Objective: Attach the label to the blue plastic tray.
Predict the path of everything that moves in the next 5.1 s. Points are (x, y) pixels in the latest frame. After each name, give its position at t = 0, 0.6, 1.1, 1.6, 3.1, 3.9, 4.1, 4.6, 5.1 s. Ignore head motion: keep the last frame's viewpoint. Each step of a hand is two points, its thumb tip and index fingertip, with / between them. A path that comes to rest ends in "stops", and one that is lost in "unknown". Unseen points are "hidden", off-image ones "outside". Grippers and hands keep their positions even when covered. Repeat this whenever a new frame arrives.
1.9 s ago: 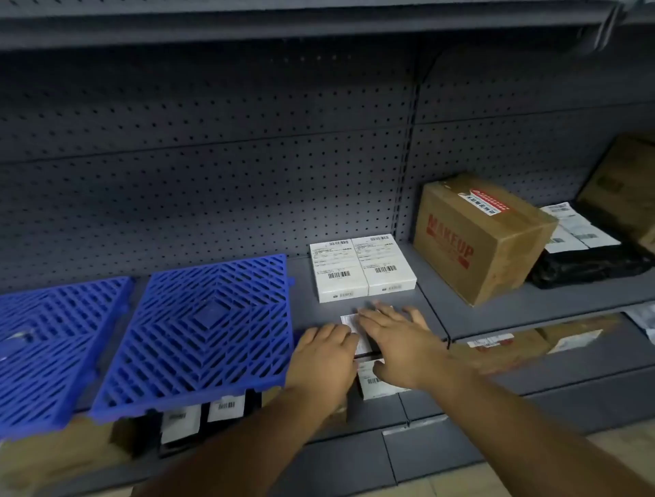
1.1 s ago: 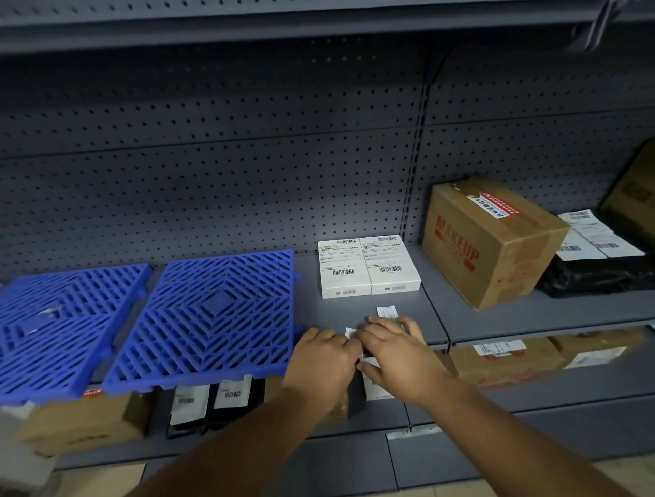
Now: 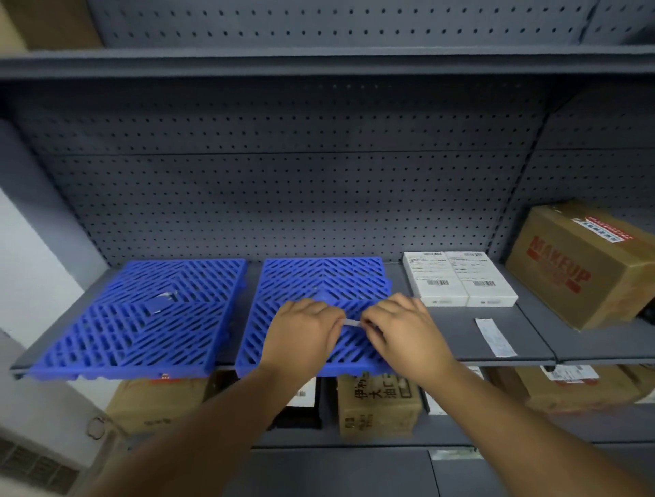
white paper label: (351, 323) (265, 324) (200, 326) hidden (128, 359) (122, 358) stops
left hand: (339, 323)/(337, 323) (244, 321)/(243, 327) (172, 327)/(172, 331) (112, 354)/(116, 348) (100, 370)/(109, 356) (279, 392)/(283, 350) (341, 415)/(344, 370) (433, 388)/(434, 351) (473, 355)/(474, 327)
right hand: (365, 325)/(367, 326) (275, 327)/(279, 328) (209, 331)/(210, 329) (157, 352)/(151, 356) (138, 364)/(141, 357) (320, 396)/(338, 364) (393, 415)/(411, 382) (481, 395)/(497, 366) (509, 355)/(522, 336)

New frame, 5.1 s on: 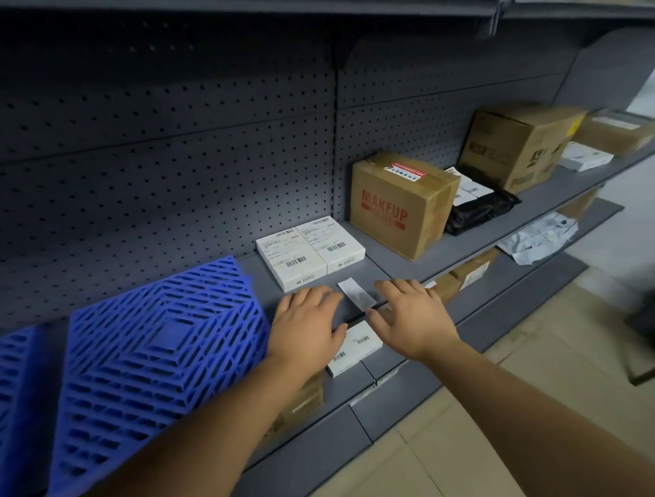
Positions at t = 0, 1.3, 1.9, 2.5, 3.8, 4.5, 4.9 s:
white paper label: (357, 294) (351, 298) (354, 316) (330, 312) (194, 393) stops
left hand: (343, 322)/(337, 295) (362, 327)/(354, 306) (353, 332)/(353, 326) (318, 328)/(325, 329) (165, 425)/(167, 427) (170, 431)/(173, 421) (172, 435)/(172, 420)
right hand: (369, 309)/(375, 286) (376, 315)/(363, 298) (375, 320)/(372, 315) (349, 309)/(351, 310) (211, 401)/(204, 399) (209, 403)/(205, 398) (208, 406)/(201, 396)

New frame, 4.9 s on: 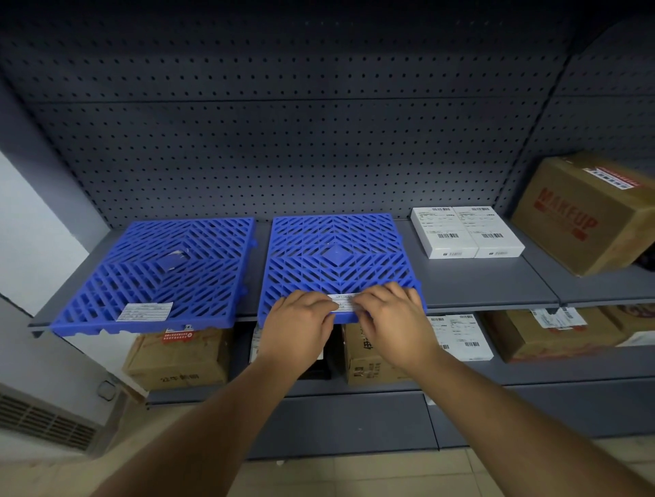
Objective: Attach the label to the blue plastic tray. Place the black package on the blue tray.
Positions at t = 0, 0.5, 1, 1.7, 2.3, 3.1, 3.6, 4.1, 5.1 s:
black package with white label: (266, 349) (266, 349) (266, 349) (266, 349) (266, 349) (266, 349) (266, 349) (267, 345) (254, 361)
black package with white label: (318, 362) (318, 362) (318, 362) (318, 362) (318, 362) (318, 362) (318, 362) (307, 339) (308, 359)
left hand: (329, 319)/(332, 308) (326, 327)/(328, 314) (326, 348)/(323, 332) (284, 408)/(279, 386) (236, 413)/(232, 388) (266, 386)/(260, 370) (285, 367)/(280, 352) (289, 366)/(284, 346) (274, 382)/(272, 359)
right hand: (359, 310)/(355, 302) (361, 321)/(358, 307) (371, 346)/(369, 327) (344, 399)/(343, 373) (300, 404)/(308, 376) (291, 377)/(301, 357) (284, 358)/(295, 342) (288, 355)/(301, 336) (288, 375)/(300, 355)

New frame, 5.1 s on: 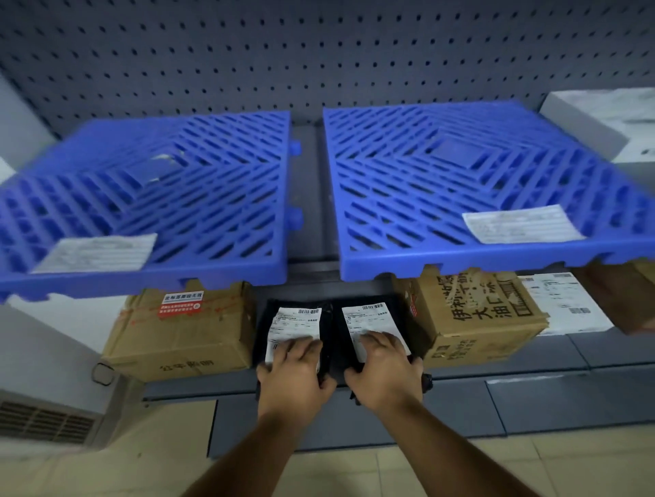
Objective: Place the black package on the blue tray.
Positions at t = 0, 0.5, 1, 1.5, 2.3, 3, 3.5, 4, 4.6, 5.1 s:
black package with white label: (293, 340) (273, 342) (226, 447) outside hidden outside (66, 127) (104, 152) (101, 144) (97, 160)
black package with white label: (375, 336) (390, 339) (411, 422) outside hidden (134, 12) (203, 89) (209, 115) (193, 106) (200, 118)
left hand: (327, 371)/(319, 336) (316, 390)/(309, 339) outside/(284, 435) outside unknown
right hand: (348, 361)/(361, 331) (355, 371)/(369, 332) outside/(384, 427) outside unknown

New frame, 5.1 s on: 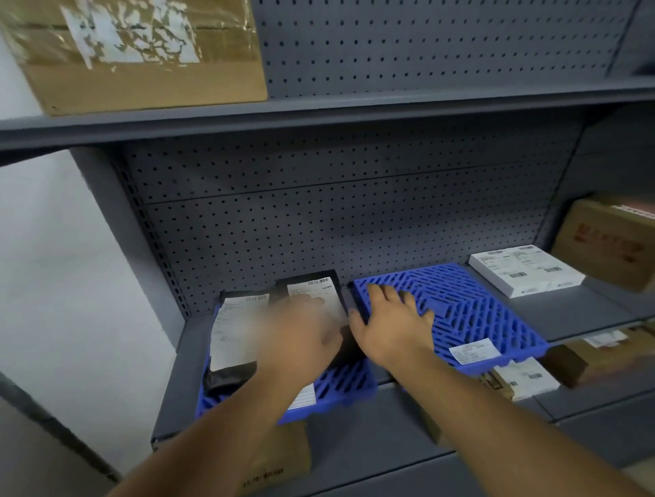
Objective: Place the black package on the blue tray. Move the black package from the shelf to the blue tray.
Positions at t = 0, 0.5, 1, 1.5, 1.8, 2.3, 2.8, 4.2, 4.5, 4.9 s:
left hand: (337, 324)/(322, 300) (472, 336)/(447, 303) (637, 374)/(598, 335) outside outside outside outside outside outside outside
right hand: (352, 306)/(372, 281) (481, 317)/(492, 290) (643, 355)/(646, 338) outside outside outside outside outside outside outside

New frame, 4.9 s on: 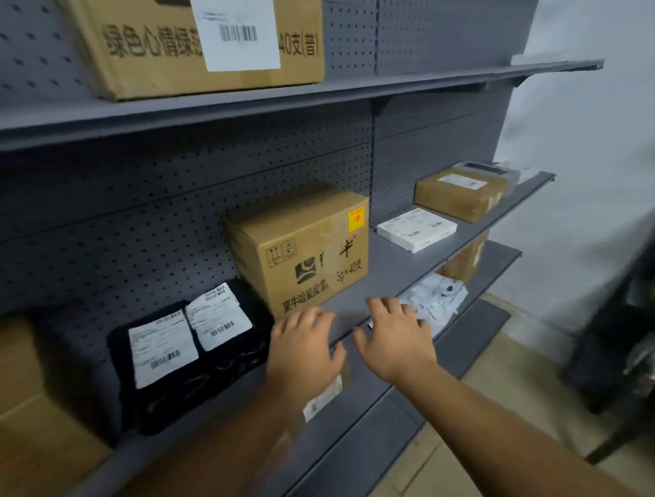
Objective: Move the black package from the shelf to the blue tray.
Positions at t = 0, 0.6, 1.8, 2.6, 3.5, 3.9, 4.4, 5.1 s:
black package with white label: (164, 364) (164, 364) (156, 369) (149, 372) (40, 328) outside hidden hidden
black package with white label: (225, 328) (225, 328) (221, 326) (224, 318) (165, 257) (39, 303) outside hidden
left hand: (337, 341)/(331, 317) (231, 363)/(213, 345) (203, 372)/(173, 350) (199, 372)/(174, 346) (128, 325)/(86, 301) outside outside unknown
right hand: (355, 325)/(368, 301) (247, 342)/(250, 313) (200, 360)/(205, 326) (203, 354)/(208, 329) (147, 300)/(141, 254) (12, 368)/(7, 313) outside unknown

